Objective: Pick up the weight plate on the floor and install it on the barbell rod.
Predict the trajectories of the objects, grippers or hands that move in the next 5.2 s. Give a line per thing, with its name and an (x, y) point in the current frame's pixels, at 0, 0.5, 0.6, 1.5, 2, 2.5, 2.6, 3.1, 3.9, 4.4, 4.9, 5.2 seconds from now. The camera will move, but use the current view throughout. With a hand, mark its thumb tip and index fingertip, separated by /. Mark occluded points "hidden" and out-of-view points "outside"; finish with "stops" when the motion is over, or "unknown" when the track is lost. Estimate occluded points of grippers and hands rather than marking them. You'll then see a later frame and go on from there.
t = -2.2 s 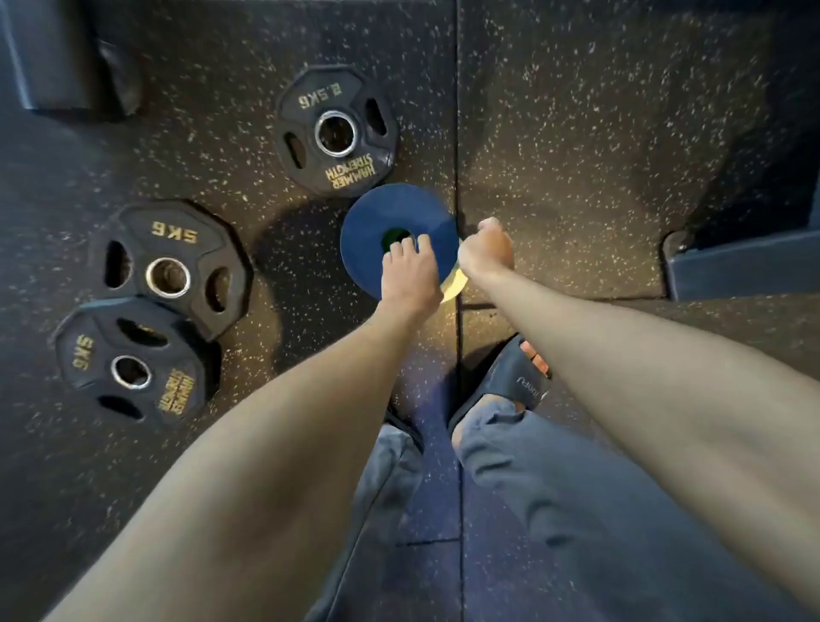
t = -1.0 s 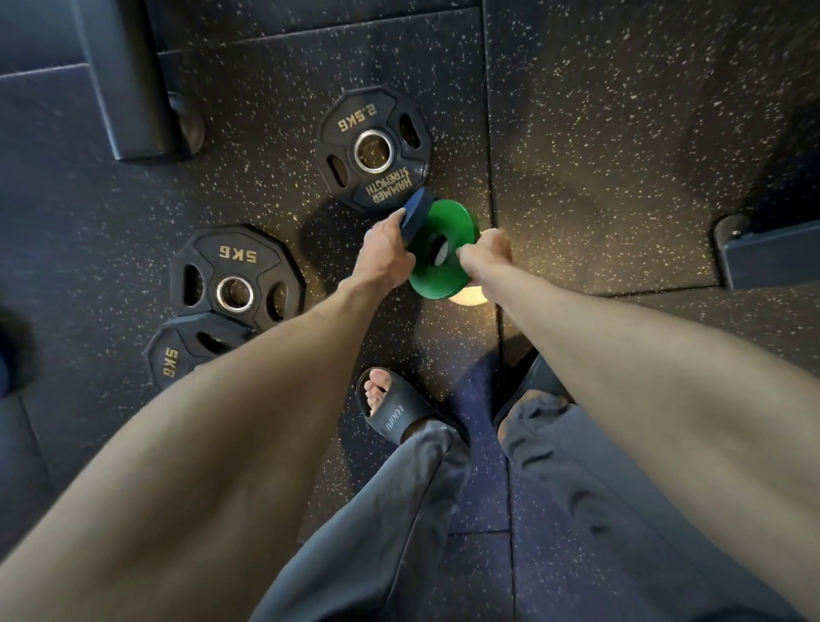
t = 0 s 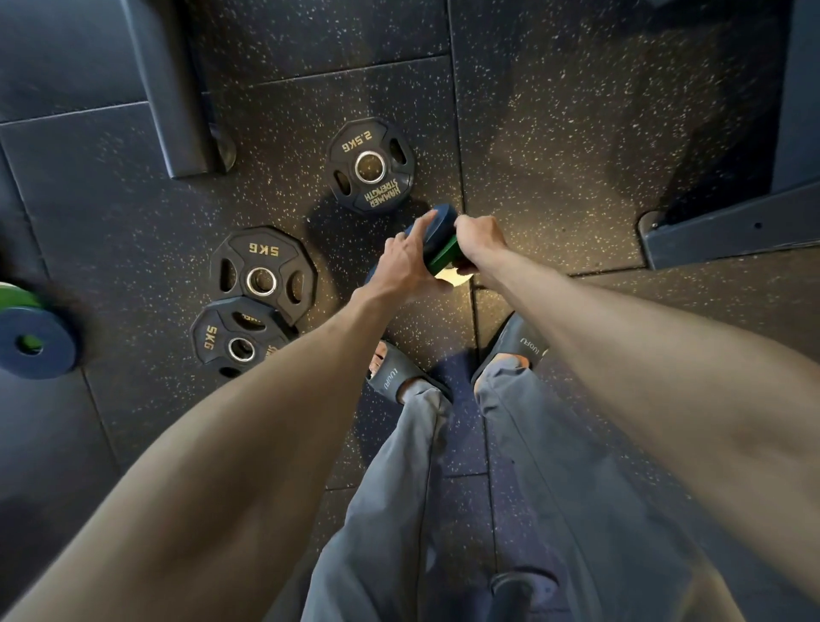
blue Rogue weight plate: (429, 233) (422, 244) (408, 258) (397, 271) (391, 285) (396, 311) (397, 306) hidden hidden hidden hidden hidden
green Rogue weight plate: (445, 254) (432, 250) (422, 263) (407, 243) (392, 260) (406, 280) (411, 270) (551, 57) hidden hidden hidden hidden
small cream weight plate: (452, 272) (452, 272) (452, 272) (438, 254) (429, 265) (490, 256) (570, 251) hidden hidden hidden hidden hidden
left hand: (446, 289)/(430, 215) (425, 273)/(420, 244) (423, 272)/(410, 253) (396, 241)/(364, 246) (386, 262)/(361, 255) (396, 283)/(367, 265) (398, 274)/(363, 252) unknown
right hand: (460, 227)/(452, 236) (467, 259)/(469, 257) (470, 267)/(476, 261) (475, 245)/(481, 238) (447, 262)/(450, 257) (469, 260)/(468, 243) (475, 245)/(484, 235) unknown

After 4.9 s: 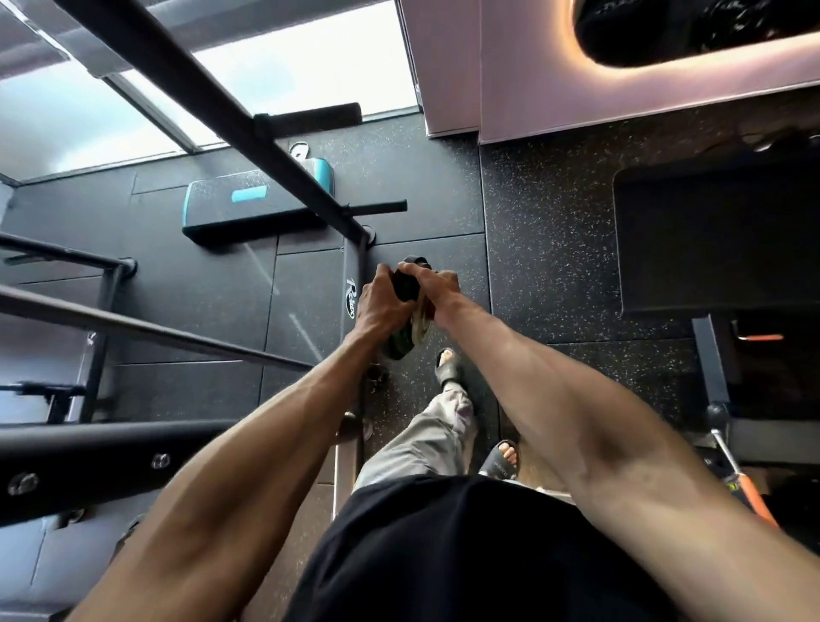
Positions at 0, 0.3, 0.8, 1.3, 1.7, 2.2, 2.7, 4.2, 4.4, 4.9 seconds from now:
blue Rogue weight plate: (401, 312) (400, 249) (386, 170) (378, 123) (364, 103) (357, 100) (325, 113) (289, 118) stops
green Rogue weight plate: (413, 301) (413, 251) (396, 181) (396, 138) (393, 134) (380, 140) (367, 147) (366, 128) (353, 125) (305, 113)
small cream weight plate: (420, 317) (424, 242) (404, 168) (409, 111) (405, 99) (390, 101) (373, 109) (381, 88) (379, 92) (359, 94)
left hand: (419, 296)/(396, 279) (412, 214)/(400, 210) (385, 130)/(378, 136) (362, 90)/(357, 102) (346, 67)/(339, 80) (350, 68)/(340, 78) (311, 89)/(296, 86) (348, 87)/(345, 100) (338, 87)/(336, 99) (287, 86)/(278, 88)
right hand: (391, 257)/(415, 275) (402, 188)/(408, 211) (390, 112)/(398, 146) (375, 68)/(387, 101) (369, 76)/(377, 98) (358, 78)/(364, 101) (350, 86)/(355, 100) (376, 61)/(374, 84) (373, 66)/(373, 90) (356, 80)/(353, 85)

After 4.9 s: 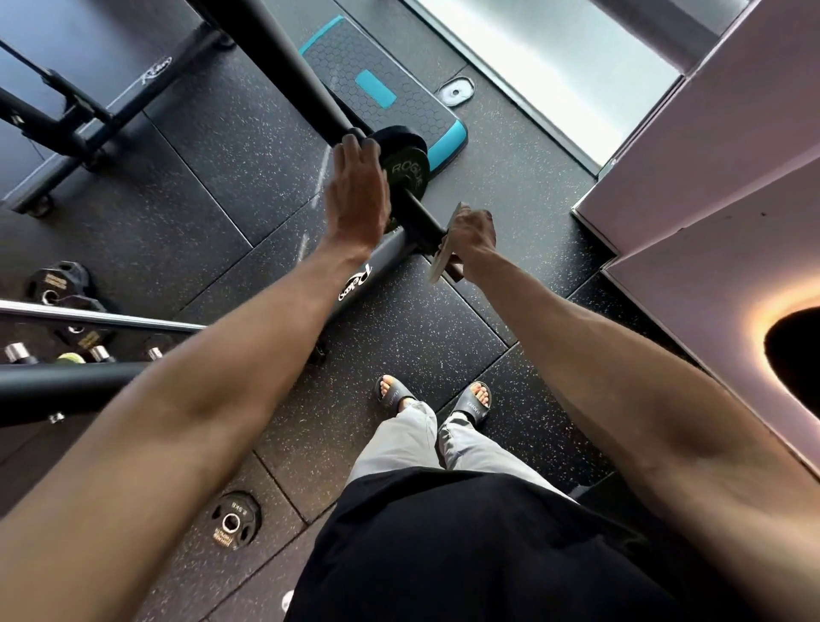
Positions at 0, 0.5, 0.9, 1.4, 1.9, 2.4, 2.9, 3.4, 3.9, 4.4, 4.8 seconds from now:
green Rogue weight plate: (400, 178) (386, 189) stops
small cream weight plate: (446, 245) (440, 233) (418, 214) (392, 211) stops
left hand: (376, 169)/(370, 158) (435, 259)/(425, 253) (391, 217)/(390, 218) (310, 341)/(308, 343) (196, 608)/(205, 609) outside outside outside (52, 602)/(61, 600) (118, 519)/(116, 512) (129, 509)/(114, 493)
right hand: (468, 216)/(452, 229) (447, 229)/(436, 233) (428, 218)/(434, 205) (316, 319)/(325, 316) (208, 575)/(224, 555) outside (121, 609)/(135, 596) outside (59, 593)/(71, 591) (137, 535)/(141, 529) (156, 530)/(155, 526)

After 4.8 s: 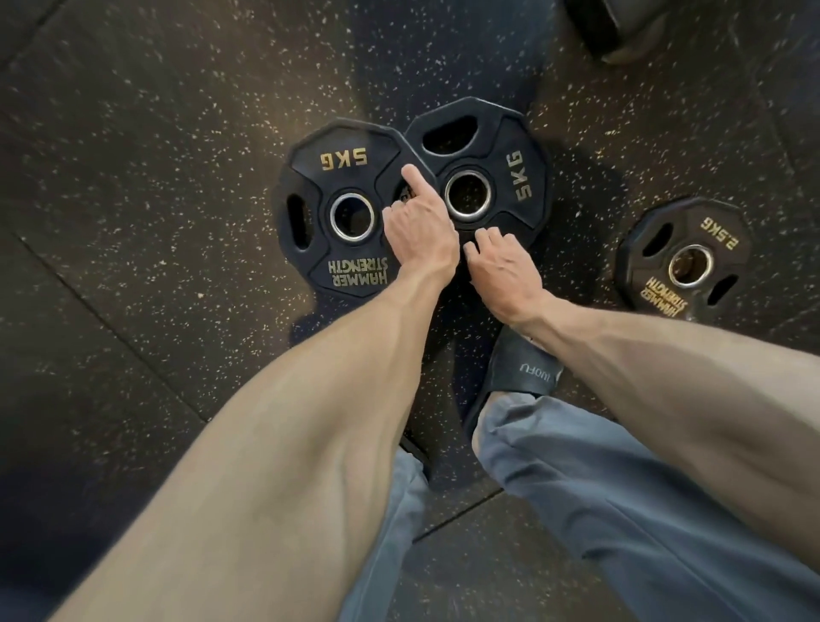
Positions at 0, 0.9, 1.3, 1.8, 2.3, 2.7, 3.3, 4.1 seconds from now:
black 5 kg weight plate: (352, 215) (266, 246) hidden hidden hidden hidden hidden hidden
black 5 kg weight plate: (468, 194) (426, 133) hidden hidden hidden hidden hidden hidden
left hand: (436, 216)/(395, 165) (274, 223)/(246, 243) unknown
right hand: (485, 279)/(484, 268) (447, 157)/(473, 119) unknown

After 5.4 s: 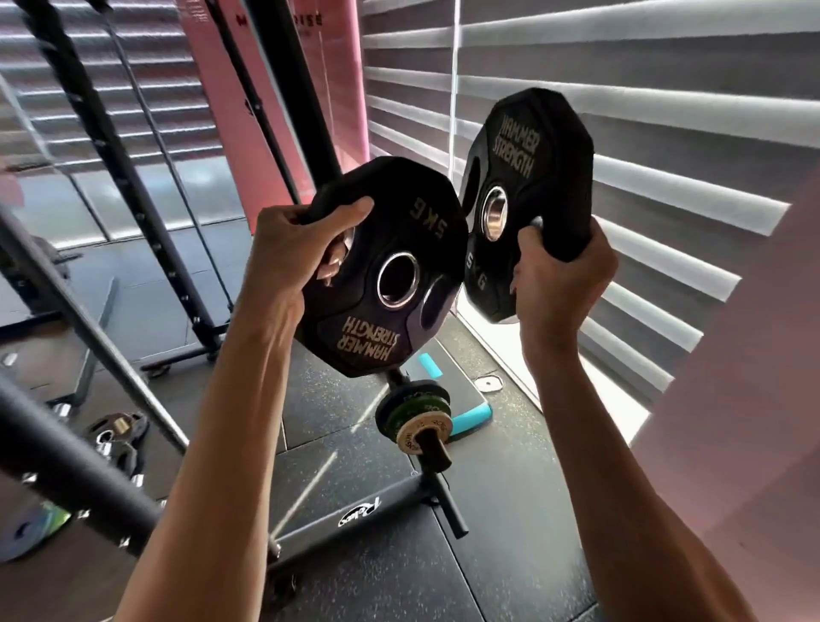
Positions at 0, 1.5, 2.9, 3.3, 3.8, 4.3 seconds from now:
black 5 kg weight plate: (395, 276) (340, 152) stops
black 5 kg weight plate: (506, 212) (589, 220) (390, 276) (376, 255) (368, 241) (374, 239)
left hand: (371, 207)/(349, 240) (571, 73)/(531, 150) (338, 164)/(318, 223) (315, 163)/(285, 159) (316, 162)/(298, 156) (277, 235)/(261, 225)
right hand: (525, 217)/(540, 219) (688, 217)/(685, 252) (477, 226)/(458, 269) (463, 203)/(447, 209) (449, 205)/(439, 197) (440, 289)/(426, 295)

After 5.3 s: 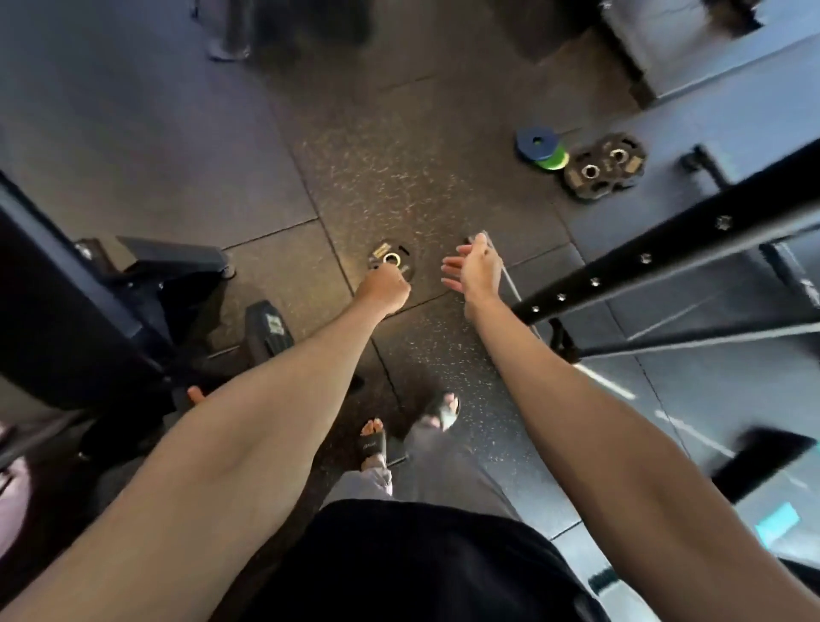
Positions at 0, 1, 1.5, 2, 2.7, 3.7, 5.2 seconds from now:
black 2.5 kg weight plate: (391, 260) (391, 260) (392, 261) (408, 240) (549, 257) outside hidden
left hand: (391, 286)/(395, 298) (380, 271)/(374, 278) (379, 274)/(369, 272) (385, 245)/(370, 236) (515, 231)/(513, 224) outside unknown
right hand: (471, 235)/(447, 252) (409, 249)/(413, 250) (409, 253)/(410, 242) (433, 240)/(444, 232) (587, 290)/(606, 302) outside unknown

